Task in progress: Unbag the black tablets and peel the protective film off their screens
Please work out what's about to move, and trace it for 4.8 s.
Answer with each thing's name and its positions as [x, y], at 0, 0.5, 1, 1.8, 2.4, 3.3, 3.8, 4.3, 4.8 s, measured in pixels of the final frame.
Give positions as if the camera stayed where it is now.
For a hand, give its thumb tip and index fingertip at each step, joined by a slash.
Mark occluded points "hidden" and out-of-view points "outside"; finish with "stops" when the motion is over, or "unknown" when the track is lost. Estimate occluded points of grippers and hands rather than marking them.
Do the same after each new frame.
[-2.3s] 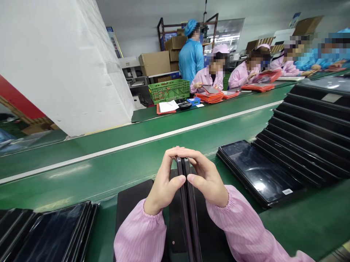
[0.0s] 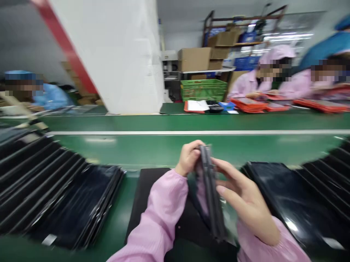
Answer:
black tablet in clear wrap: [214, 193] [215, 184] [216, 176] [222, 199] [232, 191] [238, 187] [234, 191] [220, 200] [199, 183]
black tablet in clear wrap: [206, 193] [206, 187] [206, 181] [212, 197] [222, 189] [224, 187] [221, 191] [208, 197] [194, 183]

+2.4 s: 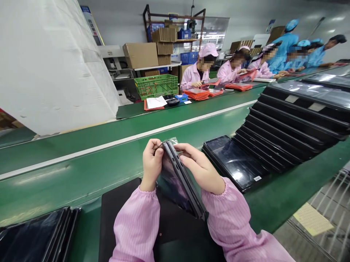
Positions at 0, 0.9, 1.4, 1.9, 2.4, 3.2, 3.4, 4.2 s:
black tablet in clear wrap: [186, 179] [190, 174] [188, 179] [181, 191] [163, 182] [168, 180] [169, 180] [174, 189]
black tablet in clear wrap: [178, 182] [180, 178] [177, 184] [170, 194] [158, 185] [162, 182] [163, 183] [168, 192]
left hand: [162, 146]/[161, 148] [166, 145]/[162, 150] [160, 145]/[161, 148] [143, 144]/[153, 151] [133, 134]/[148, 143] [140, 133]/[151, 143] [140, 133]/[152, 143] [147, 134]/[159, 143]
right hand: [180, 156]/[170, 147] [185, 154]/[172, 147] [173, 172]/[169, 149] [177, 208]/[175, 161] [179, 231]/[159, 180] [175, 192]/[162, 182] [177, 194]/[163, 182] [182, 173]/[176, 172]

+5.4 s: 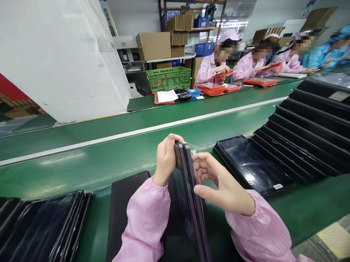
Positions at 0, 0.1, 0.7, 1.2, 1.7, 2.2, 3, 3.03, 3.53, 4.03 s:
black tablet in clear wrap: [196, 202] [197, 202] [209, 204] [211, 201] [211, 201] [211, 201] [207, 200] [207, 200] [209, 196] [191, 179]
black tablet in clear wrap: [188, 202] [189, 204] [196, 204] [196, 201] [197, 201] [197, 201] [194, 201] [194, 201] [196, 200] [181, 182]
left hand: [173, 132]/[184, 145] [174, 134]/[186, 146] [184, 140]/[195, 151] [186, 141]/[196, 153] [185, 142]/[195, 153] [185, 141]/[195, 153] [180, 137]/[191, 148] [180, 136]/[190, 147] [182, 138]/[193, 144] [155, 129]/[165, 146]
right hand: [190, 187]/[189, 162] [189, 188]/[190, 161] [211, 163]/[204, 170] [209, 172]/[207, 170] [207, 172]/[205, 169] [207, 173]/[204, 168] [217, 146]/[208, 145] [217, 146]/[210, 143] [193, 176]/[197, 177] [182, 203]/[180, 209]

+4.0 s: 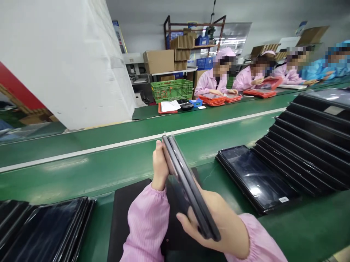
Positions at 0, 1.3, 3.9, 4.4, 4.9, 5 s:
black tablet in clear wrap: [191, 188] [174, 247] hidden hidden [129, 231] [135, 229]
black tablet in clear wrap: [182, 191] [149, 249] hidden hidden hidden hidden
left hand: [158, 139]/[168, 155] [132, 261]/[143, 209] unknown
right hand: [183, 212]/[181, 217] [190, 215]/[181, 204] [131, 222]/[131, 244] unknown

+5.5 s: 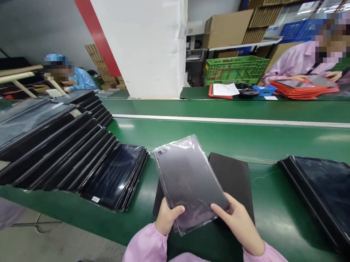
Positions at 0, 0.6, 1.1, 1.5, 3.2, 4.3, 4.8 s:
black tablet in clear wrap: [190, 183] [261, 188] [231, 191] [231, 192] [241, 195] stops
black tablet in clear wrap: hidden [160, 184] [161, 187] [164, 188] [178, 190] [166, 186] [177, 188]
left hand: [184, 206]/[180, 194] [158, 198]/[153, 191] [158, 201]/[154, 192] [160, 205]/[156, 194] [168, 218]/[169, 206] [155, 187]/[156, 181] [163, 189]/[157, 179]
right hand: [210, 200]/[208, 191] [283, 220]/[288, 205] [215, 215]/[204, 204] [207, 218]/[202, 202] [165, 240]/[171, 256] [188, 193]/[190, 174] [185, 200]/[195, 180]

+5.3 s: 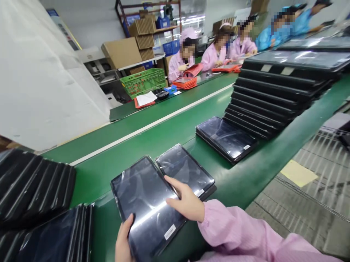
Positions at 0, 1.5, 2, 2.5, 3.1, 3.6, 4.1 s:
black tablet in clear wrap: [148, 207] [240, 130] [235, 135] [234, 129] [235, 129] [233, 128] hidden
right hand: [165, 201]/[162, 175] [258, 134]/[243, 124] [261, 132]/[250, 127] [259, 131]/[249, 126] [264, 130]/[250, 125] unknown

